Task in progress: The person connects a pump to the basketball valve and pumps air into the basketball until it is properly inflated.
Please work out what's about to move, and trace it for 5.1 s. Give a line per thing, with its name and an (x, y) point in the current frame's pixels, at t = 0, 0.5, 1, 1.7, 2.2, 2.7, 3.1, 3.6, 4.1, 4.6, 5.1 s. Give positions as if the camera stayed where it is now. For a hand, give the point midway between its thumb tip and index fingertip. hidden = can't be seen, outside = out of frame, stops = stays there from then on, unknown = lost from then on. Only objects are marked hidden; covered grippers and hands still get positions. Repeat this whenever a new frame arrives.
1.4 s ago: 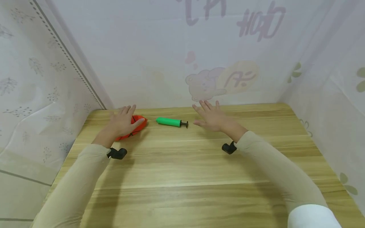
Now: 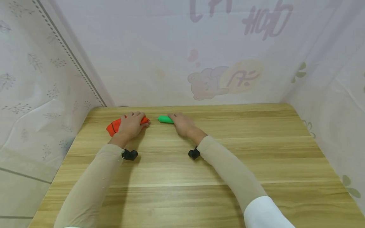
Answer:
small orange basketball: (128, 125) (130, 126) (139, 127) (156, 133) (160, 134) (162, 137) (164, 139) (166, 140) (167, 141) (168, 137) (164, 131)
green hand pump with black plunger: (172, 120) (179, 120) (191, 125) (204, 137) (205, 139) (206, 142) (206, 143) (207, 146) (204, 146) (205, 146) (201, 139)
left hand: (141, 122) (143, 125) (150, 131) (168, 140) (171, 142) (172, 144) (174, 145) (176, 146) (178, 148) (181, 149) (175, 140)
right hand: (166, 118) (173, 118) (185, 125) (197, 137) (199, 139) (200, 144) (202, 147) (199, 151) (197, 152) (198, 148) (208, 141)

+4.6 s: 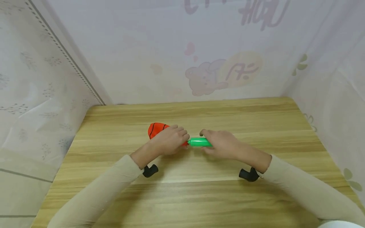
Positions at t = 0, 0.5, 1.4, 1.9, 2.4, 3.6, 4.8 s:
small orange basketball: (167, 134) (163, 128) (166, 117) (168, 116) stops
green hand pump with black plunger: (204, 142) (200, 135) (195, 135) (198, 138) stops
left hand: (180, 146) (174, 136) (171, 129) (175, 130) (183, 133) (202, 145) (200, 144)
right hand: (197, 144) (207, 137) (209, 148) (209, 154) (209, 154) (208, 155) (214, 157)

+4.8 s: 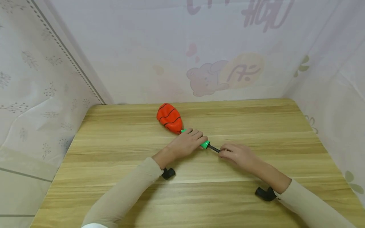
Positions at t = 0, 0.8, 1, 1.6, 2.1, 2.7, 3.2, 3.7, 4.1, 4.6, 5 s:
right hand: (215, 158) (233, 168) (232, 166) (217, 158) (207, 154) (229, 164) (229, 164) (212, 155) (210, 154) (217, 157) (231, 164)

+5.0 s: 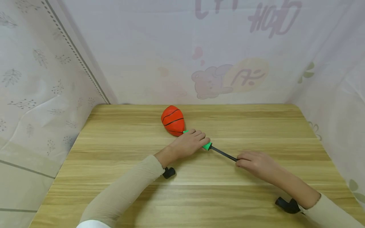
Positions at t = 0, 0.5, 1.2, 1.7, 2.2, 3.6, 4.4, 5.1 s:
right hand: (235, 167) (230, 164) (213, 155) (225, 162) (236, 167) (225, 162) (232, 164) (211, 155)

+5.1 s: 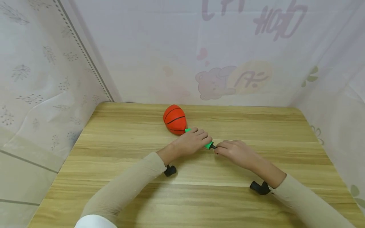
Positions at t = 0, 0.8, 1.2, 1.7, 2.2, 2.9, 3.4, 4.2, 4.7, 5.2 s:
right hand: (213, 155) (237, 170) (229, 164) (214, 155) (222, 160) (236, 170) (219, 161) (219, 160) (234, 171) (228, 162)

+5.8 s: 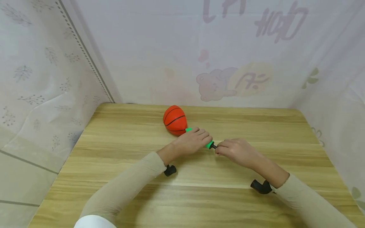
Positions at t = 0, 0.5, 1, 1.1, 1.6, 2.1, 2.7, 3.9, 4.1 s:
right hand: (214, 154) (227, 162) (239, 168) (238, 168) (218, 157) (214, 156) (237, 170) (217, 160) (225, 166)

